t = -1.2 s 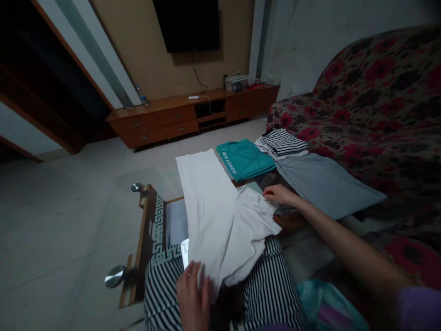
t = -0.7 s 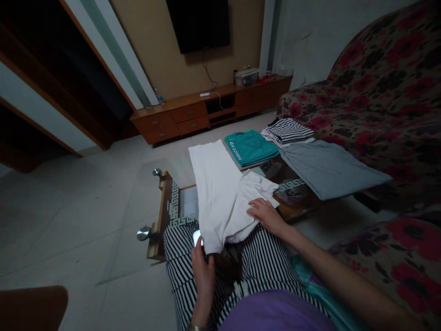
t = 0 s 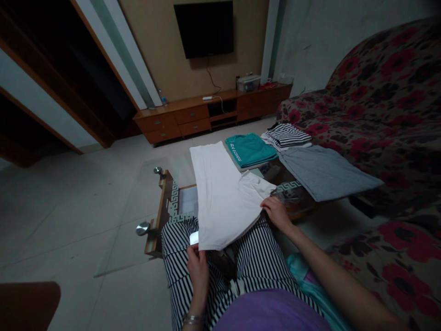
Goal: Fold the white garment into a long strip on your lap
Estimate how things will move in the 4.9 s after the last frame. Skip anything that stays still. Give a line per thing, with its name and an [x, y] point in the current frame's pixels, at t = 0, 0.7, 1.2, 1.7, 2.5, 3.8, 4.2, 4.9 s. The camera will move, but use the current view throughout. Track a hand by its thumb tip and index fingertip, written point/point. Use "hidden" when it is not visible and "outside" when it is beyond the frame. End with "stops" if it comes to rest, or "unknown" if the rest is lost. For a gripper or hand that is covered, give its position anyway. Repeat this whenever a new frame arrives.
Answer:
white T-shirt: [224, 197] [224, 197] [217, 204] [205, 207] stops
left hand: [203, 246]/[200, 247] [207, 257]/[205, 253] [185, 245]/[178, 243] [214, 233]/[217, 225] [236, 232]/[241, 230] [232, 210]/[231, 212] [231, 212]/[228, 212] [235, 213]/[233, 214]
right hand: [265, 206]/[262, 208] [272, 210]/[263, 207] [243, 231]/[239, 231] [258, 212]/[253, 212] [240, 200]/[239, 200] [258, 211]/[258, 213] [254, 211]/[254, 213] [259, 214]/[251, 205]

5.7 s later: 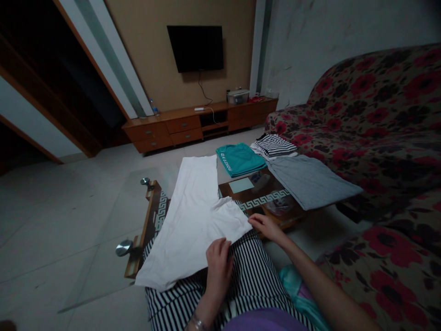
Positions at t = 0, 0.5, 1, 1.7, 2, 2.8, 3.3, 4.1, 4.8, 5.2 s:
white T-shirt: [194, 221] [195, 220] [193, 220] [197, 213] [196, 214] [199, 212] [199, 215] [192, 222] [194, 220] [196, 220]
left hand: [229, 256]/[232, 243] [206, 264]/[215, 258] [213, 221]/[221, 213] [217, 192]/[219, 191] [217, 192]/[219, 192] [237, 199]/[239, 196] [237, 197]/[235, 187] [224, 269]/[221, 251] [216, 264]/[223, 250] [216, 261]/[222, 251]
right hand: [251, 222]/[248, 223] [255, 228]/[250, 223] [244, 206]/[240, 206] [238, 198]/[236, 195] [246, 205]/[242, 202] [256, 225]/[253, 217] [256, 226]/[256, 218] [195, 209]/[192, 203] [223, 203]/[220, 204] [224, 202]/[223, 203]

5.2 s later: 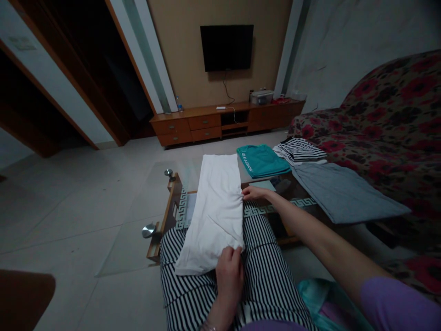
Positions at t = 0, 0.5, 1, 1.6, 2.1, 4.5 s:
white T-shirt: [216, 213] [216, 212] [219, 212] [221, 209] [222, 210] [225, 225]
left hand: [236, 257]/[242, 248] [254, 256]/[250, 255] [240, 249]/[242, 247] [212, 217]/[212, 214] [218, 217]/[214, 216] [194, 240]/[199, 232]
right hand: [244, 200]/[243, 202] [241, 198]/[245, 199] [246, 202]/[245, 200] [244, 198]/[246, 200] [233, 192]/[237, 192] [259, 244]/[248, 239]

